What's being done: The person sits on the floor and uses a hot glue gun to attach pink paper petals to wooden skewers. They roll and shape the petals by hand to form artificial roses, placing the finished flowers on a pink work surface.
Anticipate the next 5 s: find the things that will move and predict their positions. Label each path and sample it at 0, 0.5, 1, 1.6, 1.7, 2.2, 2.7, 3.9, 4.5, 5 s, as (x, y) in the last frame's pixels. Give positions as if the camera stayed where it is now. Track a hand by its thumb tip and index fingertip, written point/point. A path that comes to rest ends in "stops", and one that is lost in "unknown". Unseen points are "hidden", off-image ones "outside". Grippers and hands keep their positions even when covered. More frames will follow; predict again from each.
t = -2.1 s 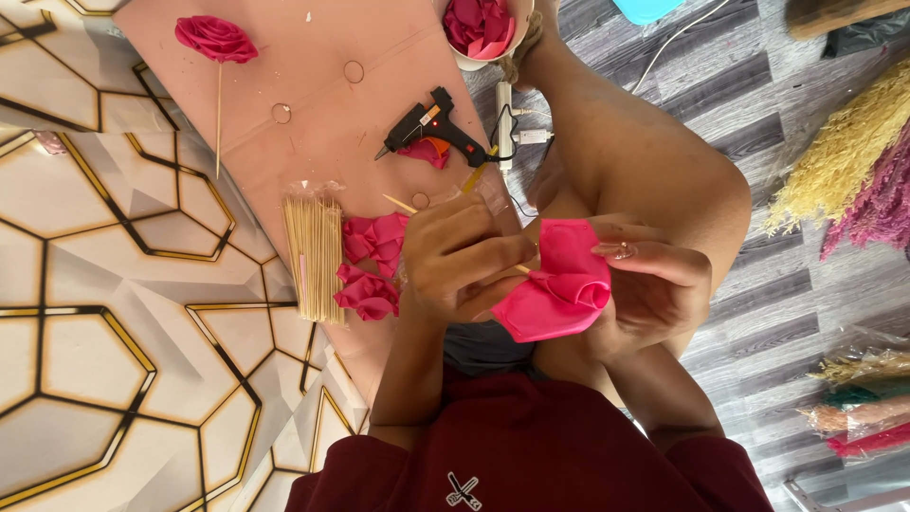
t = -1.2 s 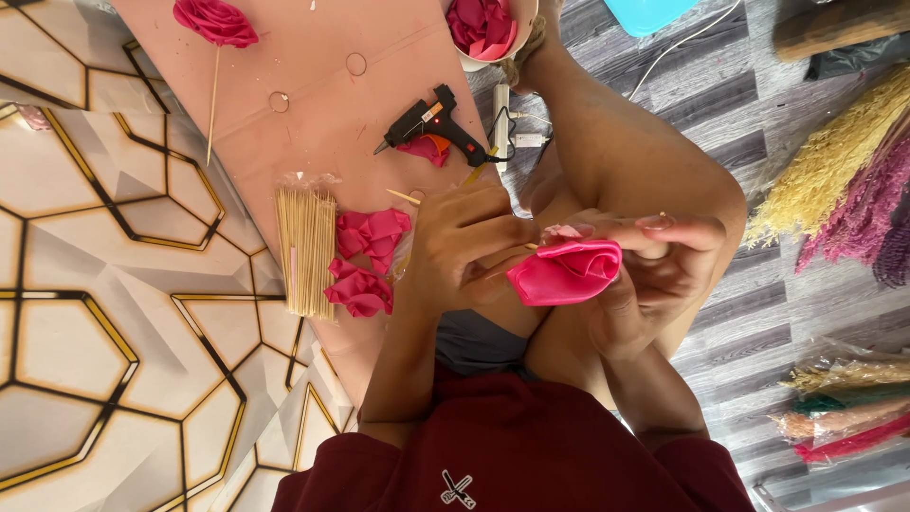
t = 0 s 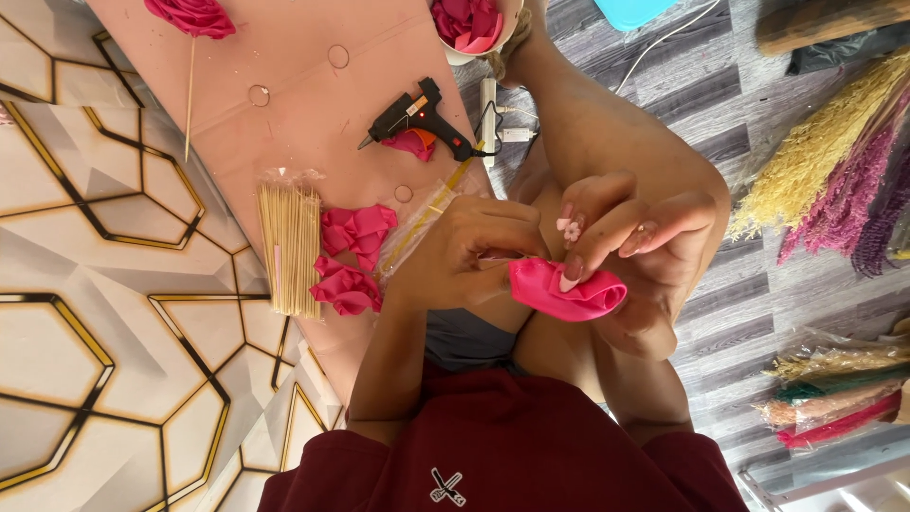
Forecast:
pink rosebud on wooden skewer: (564, 292) (558, 308) (563, 319) (570, 317) (571, 316) (569, 308) (562, 314) (555, 324) (555, 328) (552, 333)
left hand: (547, 265)/(539, 276) (544, 291)/(533, 292) (535, 304)/(541, 294) (555, 296)/(550, 291) (549, 296)/(552, 295) (542, 279)/(568, 288) (537, 294)/(554, 290) (528, 305)/(506, 301) (532, 306)/(529, 308) (533, 309)/(528, 312)
right hand: (618, 301)/(642, 253) (605, 320)/(642, 273) (608, 332)/(631, 287) (603, 346)/(647, 294) (596, 349)/(644, 293) (579, 345)/(607, 292) (578, 346)/(577, 294) (565, 347)/(577, 309) (559, 343)/(575, 323) (554, 355)/(569, 327)

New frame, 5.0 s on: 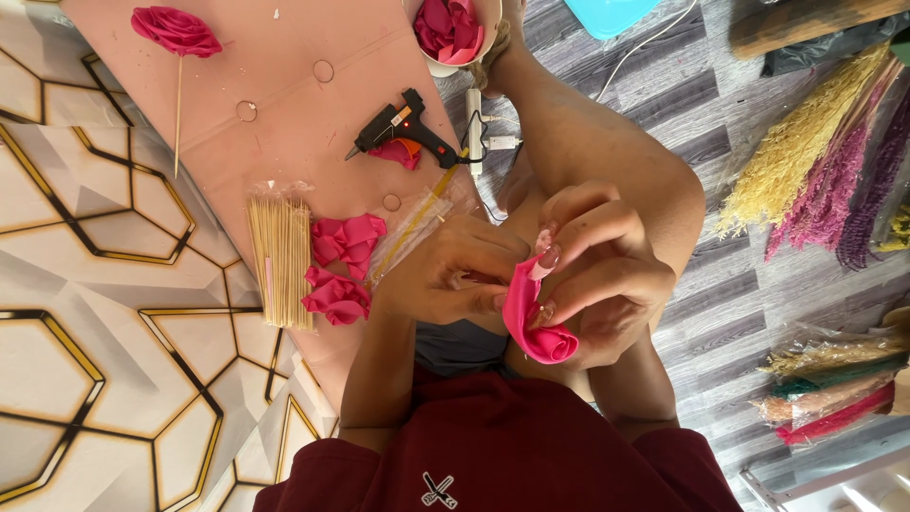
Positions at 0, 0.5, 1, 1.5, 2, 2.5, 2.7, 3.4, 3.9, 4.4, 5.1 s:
pink rosebud on wooden skewer: (532, 324) (526, 330) (537, 316) (520, 283) (527, 270) (530, 256) (532, 252) (513, 259) (517, 270) (495, 261) (485, 248)
left hand: (512, 300)/(511, 306) (521, 309)/(516, 311) (524, 302)/(519, 303) (499, 286)/(493, 268) (510, 274)/(508, 255) (509, 258)/(503, 245) (513, 255)/(503, 240) (500, 267)/(488, 227) (499, 274)/(489, 229) (485, 252)/(476, 217) (461, 239)/(458, 213)
right hand: (534, 345)/(548, 318) (512, 342)/(542, 337) (556, 361)/(543, 329) (491, 318)/(554, 248) (504, 279)/(540, 246) (510, 272)/(542, 237) (515, 274)/(543, 233) (480, 284)/(522, 234) (478, 287)/(517, 243) (457, 272)/(502, 237) (450, 255)/(479, 234)

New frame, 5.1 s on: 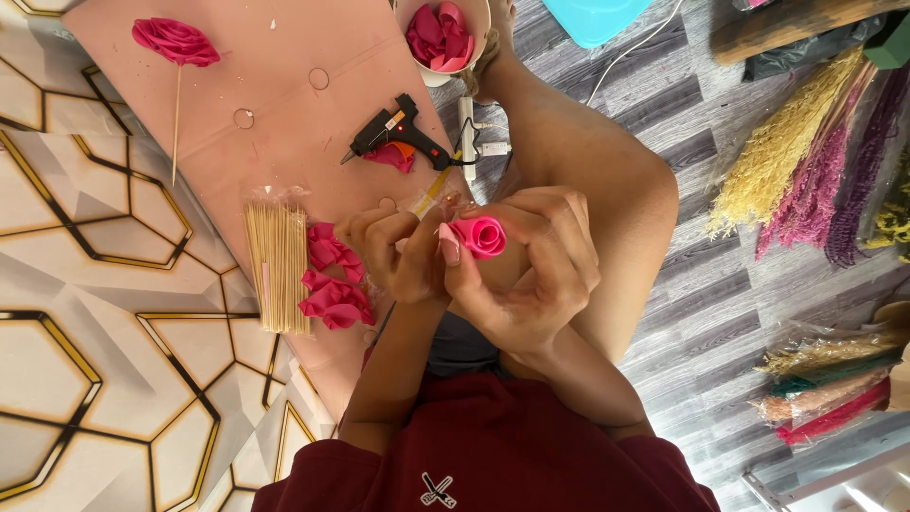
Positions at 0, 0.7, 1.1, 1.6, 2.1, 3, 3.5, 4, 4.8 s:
pink rosebud on wooden skewer: (476, 236) (485, 214) (505, 201) (462, 179) (427, 161) (435, 159) (438, 156) (437, 156) (446, 209)
left hand: (453, 229)/(450, 206) (473, 221)/(473, 184) (480, 202)/(483, 190) (443, 181)/(445, 181) (405, 170)/(417, 175) (416, 162)/(426, 168) (424, 156)/(432, 160) (409, 171)/(426, 183) (423, 196)/(437, 160)
right hand: (442, 239)/(470, 220) (455, 215)/(473, 193) (467, 208)/(482, 181) (439, 185)/(448, 175) (404, 175)/(411, 164) (404, 165)/(422, 165) (410, 160)/(427, 162) (397, 175)/(413, 138) (398, 207)/(408, 171)

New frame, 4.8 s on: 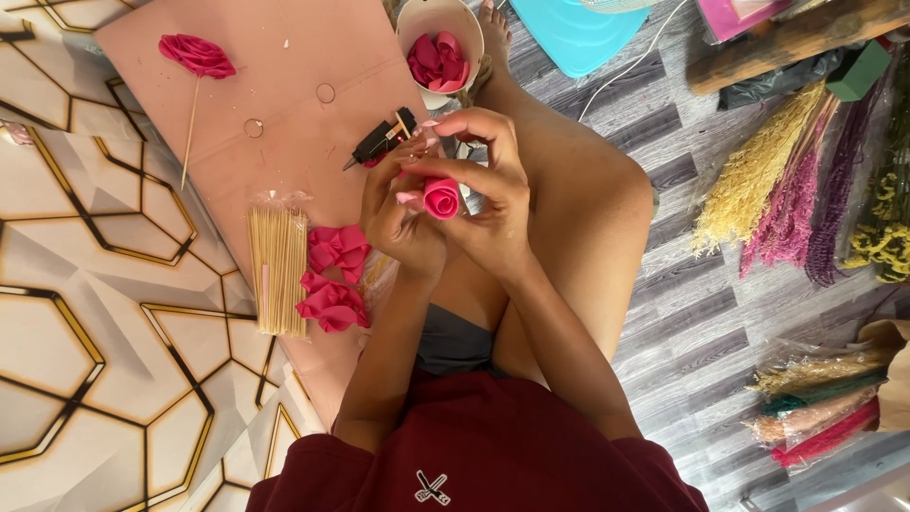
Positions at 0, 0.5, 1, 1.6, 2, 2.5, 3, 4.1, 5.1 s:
pink rosebud on wooden skewer: (441, 198) (445, 191) (395, 172) (411, 95) (415, 86) (418, 82) (400, 103) (521, 33) (547, 51)
left hand: (420, 184)/(433, 157) (428, 182)/(442, 163) (424, 170)/(420, 157) (383, 166)/(367, 170) (297, 157)/(264, 136) (411, 236)/(397, 241) (383, 239)/(363, 211) (395, 308)/(387, 289) (470, 245)/(484, 263)
right hand: (397, 194)/(407, 162) (411, 190)/(425, 149) (454, 182)/(446, 121) (434, 187)/(432, 180) (429, 188)/(423, 187) (437, 192)/(425, 188) (421, 215)/(413, 221) (511, 187)/(506, 198) (507, 200)/(502, 210)

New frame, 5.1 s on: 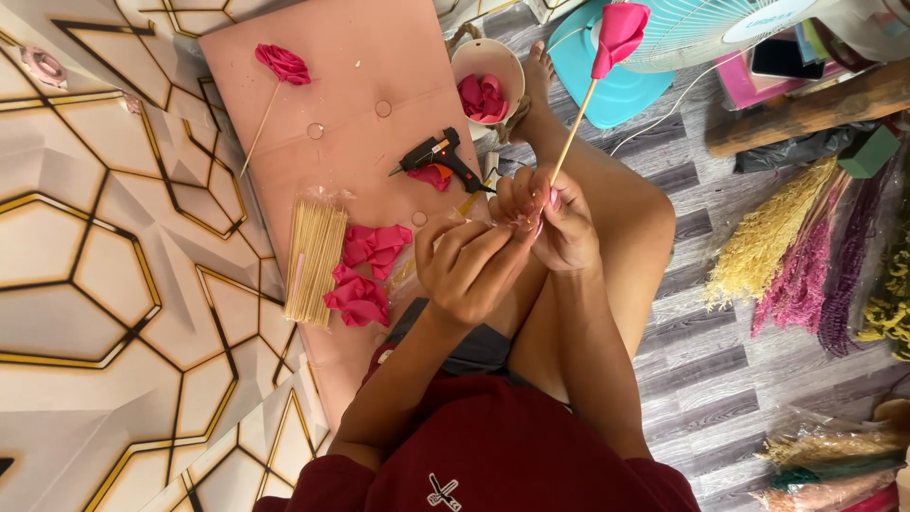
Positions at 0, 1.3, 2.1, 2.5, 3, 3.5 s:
pink rosebud on wooden skewer: (601, 68) (540, 81) (517, 109) (494, 123) (472, 98) (349, 199)
left hand: (520, 219)/(528, 240) (507, 246)/(505, 232) (485, 241)/(486, 231) (470, 234)/(475, 228) (448, 249)/(434, 279) (383, 275)/(385, 239)
right hand: (548, 197)/(541, 209) (512, 196)/(503, 210) (496, 206)/(486, 216) (480, 210)/(471, 214) (473, 200)/(462, 201) (393, 256)/(390, 259)

